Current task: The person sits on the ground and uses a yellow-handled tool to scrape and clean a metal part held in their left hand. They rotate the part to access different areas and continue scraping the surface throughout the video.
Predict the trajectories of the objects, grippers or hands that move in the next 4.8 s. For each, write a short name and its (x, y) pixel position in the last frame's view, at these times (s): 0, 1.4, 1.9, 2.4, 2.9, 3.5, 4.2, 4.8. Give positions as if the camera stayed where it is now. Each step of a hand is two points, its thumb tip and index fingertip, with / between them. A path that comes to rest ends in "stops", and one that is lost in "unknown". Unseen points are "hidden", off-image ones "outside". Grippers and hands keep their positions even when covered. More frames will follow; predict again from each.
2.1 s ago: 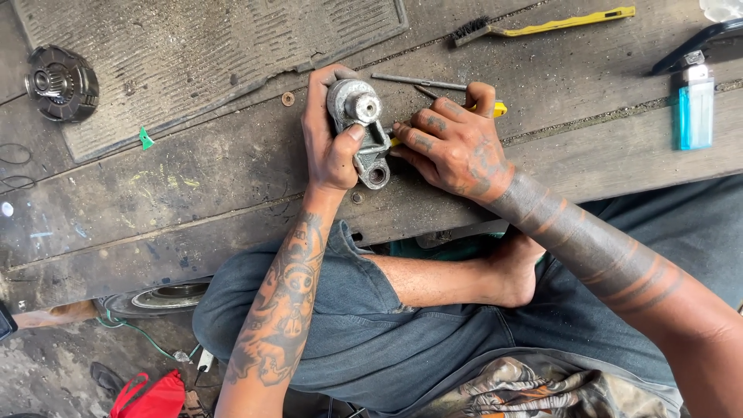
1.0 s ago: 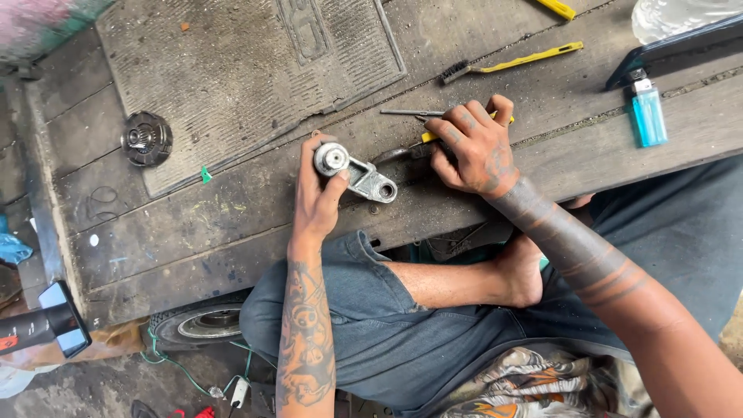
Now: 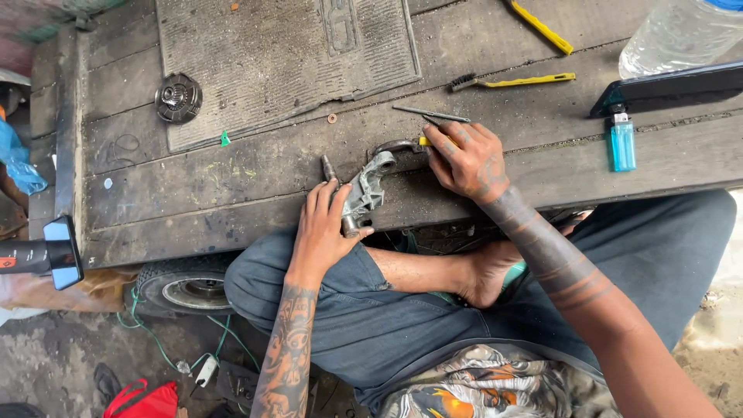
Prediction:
grey cast metal arm with shaft: (363, 192) (367, 180) (372, 178) (372, 178) (373, 176) (373, 177) (379, 189) (395, 190)
yellow utility knife: (434, 143) (405, 185) (425, 170) (421, 171) (419, 188) (422, 180) (432, 170) (429, 170)
left hand: (371, 234)/(350, 188) (380, 202)/(359, 163) (373, 205)/(364, 160) (378, 205)/(351, 154) (385, 207)/(357, 170) (379, 213)/(356, 168) (366, 234)/(365, 176) (387, 226)/(381, 182)
right hand: (431, 145)/(426, 131) (408, 194)/(400, 177) (407, 177)/(399, 173) (407, 178)/(398, 173) (415, 194)/(416, 179) (418, 186)/(419, 171) (424, 176)/(427, 160) (424, 177)/(425, 160)

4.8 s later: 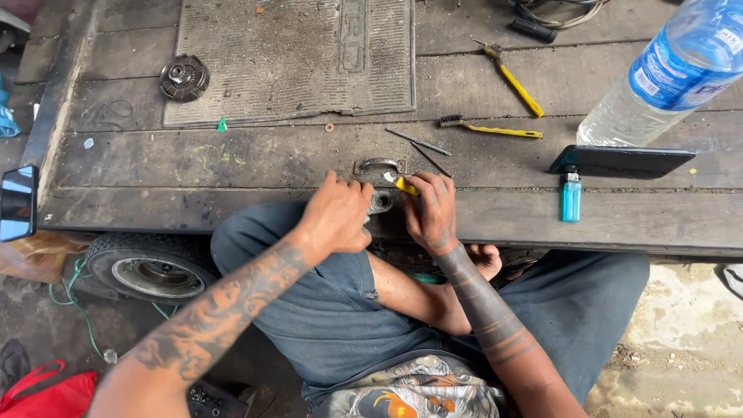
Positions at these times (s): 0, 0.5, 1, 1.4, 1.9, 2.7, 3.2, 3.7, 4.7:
grey cast metal arm with shaft: (374, 202) (372, 215) (356, 221) (349, 228) (349, 228) (349, 228) (349, 228) (349, 228) (361, 221)
yellow utility knife: (409, 187) (408, 193) (390, 245) (388, 245) (391, 245) (381, 240) (381, 238) (424, 229) (426, 221)
left hand: (361, 232)/(363, 191) (355, 247)/(361, 204) (365, 239)/(354, 205) (379, 265)/(366, 217) (380, 264)/(380, 240) (381, 239)/(382, 234) (383, 236)/(382, 234) (337, 271)/(310, 229) (359, 231)/(354, 210)
right hand: (403, 192)/(407, 177) (401, 197)/(406, 182) (384, 252)/(388, 236) (383, 254)/(384, 235) (388, 252)/(389, 234) (384, 249)/(383, 233) (387, 247)/(384, 232) (419, 234)/(423, 222) (426, 223)/(420, 212)

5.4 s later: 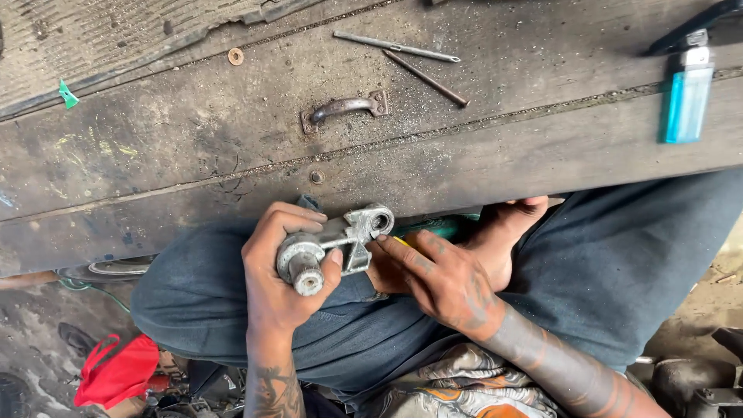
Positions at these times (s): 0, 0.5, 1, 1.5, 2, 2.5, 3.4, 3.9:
right hand: (404, 265)/(381, 240) (402, 268)/(374, 239) (399, 263)/(372, 235) (399, 266)/(372, 238) (400, 263)/(372, 239) (399, 259)/(369, 235) (395, 263)/(365, 235) (391, 257)/(366, 233)

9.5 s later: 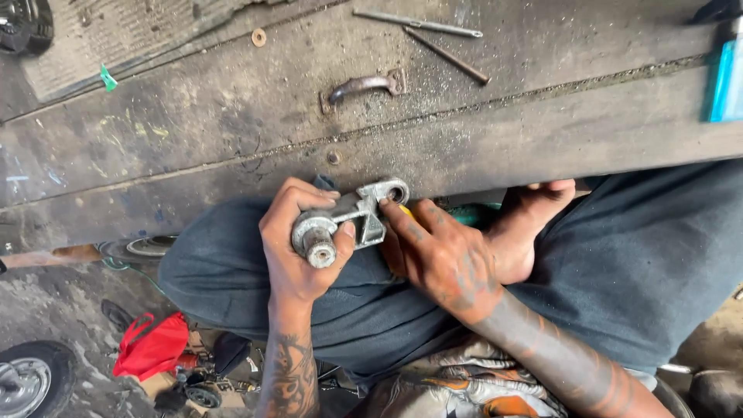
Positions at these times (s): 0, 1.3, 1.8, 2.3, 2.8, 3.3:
grey cast metal arm with shaft: (349, 218) (357, 219) (356, 214) (355, 211) (358, 212) (362, 203)
yellow utility knife: (405, 211) (409, 198) (409, 202) (411, 200) (408, 193) (414, 158)
left hand: (348, 219)/(333, 211) (352, 228)/(336, 221) (357, 221)/(335, 215) (355, 217)/(336, 215) (356, 218)/(336, 217) (359, 209)/(341, 195)
right hand: (398, 228)/(378, 204) (405, 218)/(385, 197) (402, 223)/(381, 198) (411, 219)/(387, 199) (405, 210)/(381, 190) (426, 184)/(413, 154)

